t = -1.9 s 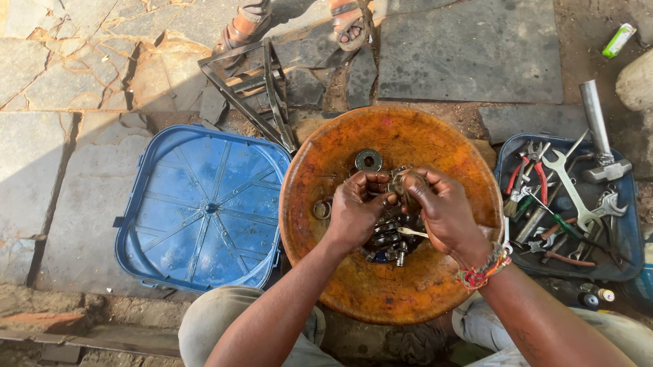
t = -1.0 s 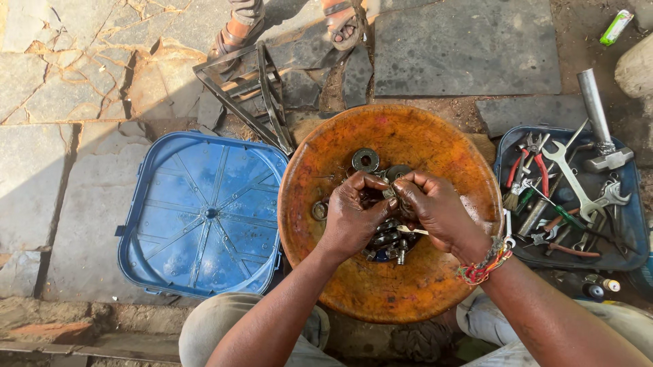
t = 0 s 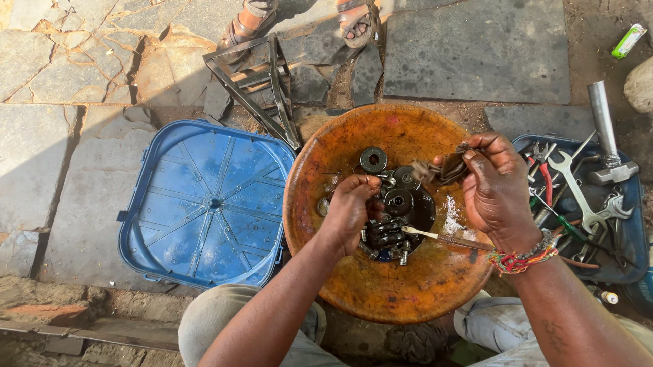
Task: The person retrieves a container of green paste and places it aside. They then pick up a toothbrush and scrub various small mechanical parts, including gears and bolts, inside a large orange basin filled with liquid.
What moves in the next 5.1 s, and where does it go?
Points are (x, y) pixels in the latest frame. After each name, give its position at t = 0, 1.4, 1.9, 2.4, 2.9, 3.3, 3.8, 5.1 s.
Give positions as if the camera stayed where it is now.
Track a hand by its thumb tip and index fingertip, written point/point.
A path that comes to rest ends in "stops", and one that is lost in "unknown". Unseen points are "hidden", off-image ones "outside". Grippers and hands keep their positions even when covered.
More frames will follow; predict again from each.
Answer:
small metal sleeve nut: hidden (388, 184) (393, 186) (395, 190) (402, 192) (396, 190) (399, 193) (388, 186)
dark oily rag: (445, 167) (396, 200) (402, 208) (398, 214) (411, 211) (414, 203) (417, 201) (401, 202)
left hand: (374, 186)/(379, 183) (380, 186)/(380, 182) (390, 188)/(391, 200) (391, 187)/(394, 188) (404, 202)/(404, 183) (395, 190)/(394, 196) (394, 185)/(395, 187) (384, 182)/(376, 186)
right hand: (460, 156)/(462, 149) (394, 198)/(392, 187) (403, 199)/(402, 193) (403, 201)/(401, 191) (409, 194)/(405, 185) (405, 201)/(405, 188) (408, 198)/(408, 186) (398, 204)/(395, 195)

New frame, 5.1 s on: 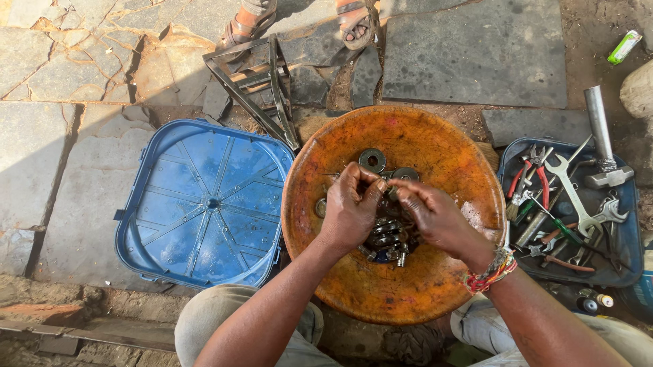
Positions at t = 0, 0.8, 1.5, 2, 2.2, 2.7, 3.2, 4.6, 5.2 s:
small metal sleeve nut: (386, 187) (392, 195) (398, 197) (392, 197) (391, 195) (398, 189) (385, 177) (374, 185) (389, 191)
dark oily rag: (399, 203) (407, 204) (412, 205) (412, 201) (412, 200) (411, 198) (409, 180) (424, 184) (414, 183)
left hand: (382, 183)/(374, 187) (377, 179)/(370, 180) (398, 208)/(397, 189) (399, 201)/(395, 196) (388, 186)/(392, 192) (392, 188)/(397, 191) (386, 192)/(384, 172) (359, 177)/(380, 177) (384, 188)/(391, 184)
right hand: (396, 205)/(393, 195) (390, 209)/(398, 184) (405, 196)/(401, 193) (403, 198)/(404, 195) (401, 195)/(404, 189) (407, 192)/(405, 191) (420, 183)/(420, 191) (423, 196)/(416, 185) (407, 198)/(391, 187)

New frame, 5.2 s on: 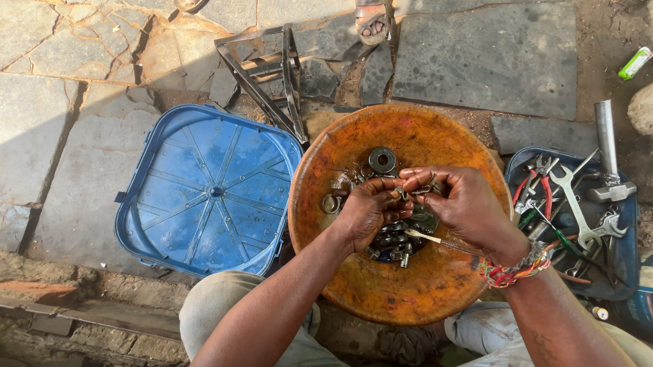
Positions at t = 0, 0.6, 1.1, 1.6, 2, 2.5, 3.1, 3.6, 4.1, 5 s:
dark oily rag: (431, 187) (441, 174) (436, 174) (431, 175) (408, 198) (429, 190) (425, 184) stops
toothbrush: (448, 243) (448, 243) (448, 243) (448, 243) (448, 243) (448, 243) (463, 231) (457, 234) (465, 213) (450, 227)
left hand: (396, 189)/(403, 186) (404, 201)/(404, 185) (395, 200)/(395, 181) (398, 200)/(400, 184) (403, 205)/(405, 189) (385, 183)/(391, 181) (381, 175)/(385, 191) (381, 179)/(387, 194) (395, 190)/(393, 206) (404, 213)/(409, 189)
right hand: (421, 201)/(406, 188) (437, 184)/(431, 169) (424, 218)/(415, 194) (430, 189)/(423, 165) (419, 202)/(409, 190) (437, 195)/(441, 168) (460, 229)/(455, 230) (443, 227)/(440, 230) (430, 216)/(413, 203) (416, 218)/(404, 215)

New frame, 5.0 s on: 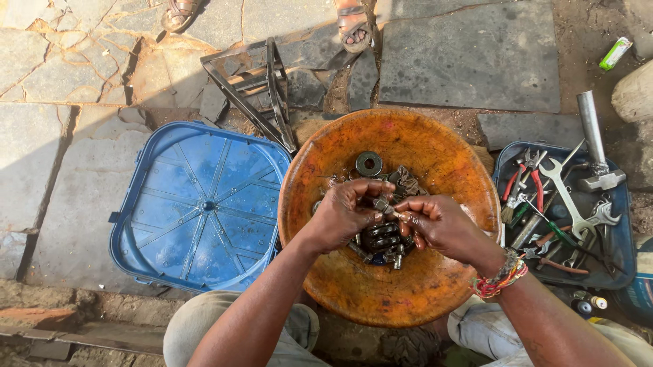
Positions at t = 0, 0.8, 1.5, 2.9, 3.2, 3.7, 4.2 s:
small metal sleeve nut: (382, 204) (393, 195) (389, 199) (389, 200) (385, 198) (372, 191) hidden
toothbrush: (437, 224) (445, 213) (438, 218) (438, 221) (436, 213) (441, 218) (450, 237)
left hand: (389, 213)/(393, 189) (392, 207)/(394, 195) (388, 202)/(384, 199) (393, 215)/(397, 197) (387, 209)/(392, 193) (375, 195)/(377, 187) (371, 186)/(370, 200)
right hand: (403, 218)/(392, 215) (415, 208)/(406, 197) (402, 215)/(396, 207) (398, 216)/(397, 219) (404, 207)/(403, 205) (433, 220)/(431, 221) (443, 226)/(434, 228)

